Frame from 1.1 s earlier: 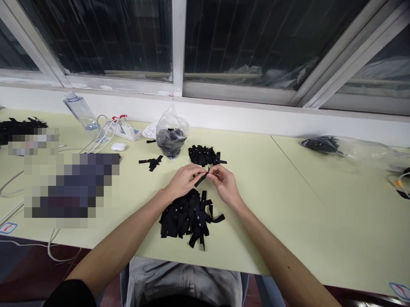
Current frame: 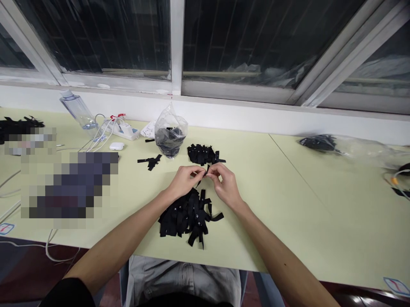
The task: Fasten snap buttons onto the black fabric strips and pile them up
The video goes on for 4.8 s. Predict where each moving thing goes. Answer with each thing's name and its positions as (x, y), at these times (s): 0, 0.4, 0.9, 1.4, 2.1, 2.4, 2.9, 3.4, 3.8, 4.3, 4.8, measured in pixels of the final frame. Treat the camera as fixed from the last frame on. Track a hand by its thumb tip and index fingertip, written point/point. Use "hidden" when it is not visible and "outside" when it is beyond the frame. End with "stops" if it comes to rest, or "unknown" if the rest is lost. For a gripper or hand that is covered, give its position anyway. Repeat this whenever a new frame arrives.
black fabric strip: (204, 176) (205, 179) (203, 175) (204, 177) (204, 172) (203, 174) (191, 177) (191, 168) (191, 161) (193, 171) (196, 172)
left hand: (205, 173)/(209, 176) (206, 174)/(208, 175) (205, 173)/(208, 174) (206, 176)/(208, 178) (206, 171)/(204, 176) (203, 169)/(204, 174) (198, 180)/(200, 180) (197, 176)/(202, 174) (193, 163)/(197, 164) (198, 171)/(201, 160) (200, 176)/(204, 158)
right hand: (210, 173)/(209, 176) (209, 173)/(209, 176) (209, 173)/(209, 175) (210, 175)/(209, 178) (208, 178)/(204, 180) (208, 177)/(205, 180) (206, 179)/(204, 182) (207, 177)/(203, 179) (204, 179)/(202, 180) (205, 177)/(203, 180) (206, 173)/(205, 173)

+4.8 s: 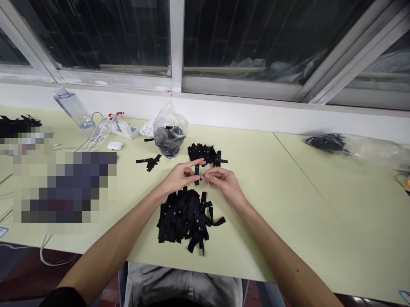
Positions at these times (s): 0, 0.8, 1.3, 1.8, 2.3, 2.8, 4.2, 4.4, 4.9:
black fabric strip: (197, 174) (205, 177) (205, 178) (206, 174) (205, 176) (203, 175) (201, 170) stops
left hand: (201, 178)/(205, 159) (208, 186)/(213, 162) (207, 185)/(212, 162) (205, 173)/(205, 163) (205, 175)/(206, 174) (203, 173)/(206, 172) (200, 170)/(201, 169) stops
right hand: (207, 176)/(206, 175) (207, 176)/(208, 175) (207, 175)/(209, 173) (208, 175)/(208, 174) (207, 176)/(206, 175) (206, 175)/(206, 172) (206, 179)/(201, 180) stops

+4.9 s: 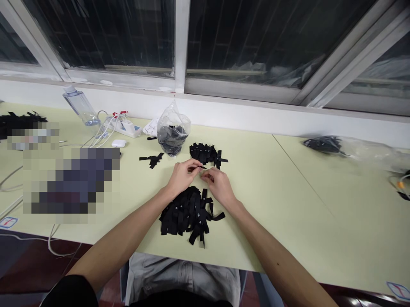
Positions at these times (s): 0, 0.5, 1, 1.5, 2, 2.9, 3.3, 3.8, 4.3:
black fabric strip: (202, 167) (202, 168) (204, 170) (201, 176) (202, 175) (204, 174) (204, 174) (204, 174) (210, 166)
right hand: (205, 177)/(202, 179) (207, 177)/(205, 179) (207, 173)/(207, 173) (208, 171)/(210, 171) (206, 173)/(208, 171) (207, 174)/(210, 173) (207, 173)/(210, 173) (207, 174)/(209, 172) (213, 160)/(214, 164)

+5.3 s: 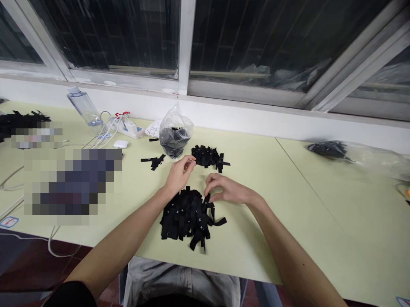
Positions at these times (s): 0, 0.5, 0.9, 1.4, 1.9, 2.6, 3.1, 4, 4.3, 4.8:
black fabric strip: (206, 200) (211, 180) (207, 172) (202, 171) (206, 171) (208, 179) stops
left hand: (196, 164)/(197, 162) (211, 177)/(213, 178) (210, 175)/(211, 172) (204, 170)/(203, 168) (205, 172)/(207, 169) (207, 176)/(210, 173) (207, 175)/(208, 174) (206, 177)/(211, 179) stops
right hand: (209, 200)/(207, 199) (216, 178)/(214, 179) (214, 173)/(210, 174) (207, 177)/(201, 174) (210, 173)/(205, 173) (213, 174)/(212, 176) (212, 175)/(209, 176) (213, 177)/(211, 179) stops

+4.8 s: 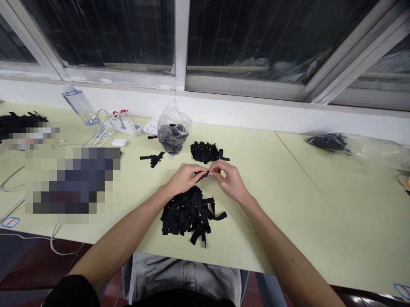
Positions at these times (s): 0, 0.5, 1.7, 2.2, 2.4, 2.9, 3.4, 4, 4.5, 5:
black fabric strip: (205, 175) (205, 175) (203, 172) (206, 171) (205, 173) (203, 170) (195, 165) (196, 171) (203, 170) (205, 170)
left hand: (206, 173)/(210, 177) (206, 174)/(208, 180) (207, 170)/(208, 171) (205, 173)/(209, 175) (203, 175)/(206, 179) (202, 169)/(207, 168) (199, 165)/(201, 160) (201, 167)/(204, 161) (205, 174)/(208, 160) (206, 176)/(211, 161)

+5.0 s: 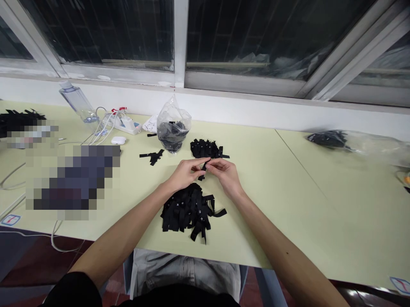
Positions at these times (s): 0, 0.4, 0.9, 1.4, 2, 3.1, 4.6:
black fabric strip: (204, 167) (205, 167) (206, 166) (215, 162) (210, 165) (206, 167) (208, 168)
small black snap button: (204, 178) (204, 178) hidden hidden hidden (203, 161) hidden
left hand: (206, 174)/(211, 159) (206, 174)/(211, 159) (206, 174)/(213, 159) (207, 180)/(205, 179) (204, 179)/(201, 178) (204, 163)/(204, 164) (208, 167)/(210, 166)
right hand: (208, 166)/(208, 165) (207, 167)/(208, 167) (208, 166)/(208, 166) (218, 161)/(219, 160) (212, 165)/(213, 164) (207, 168)/(208, 167) (210, 167)/(209, 167)

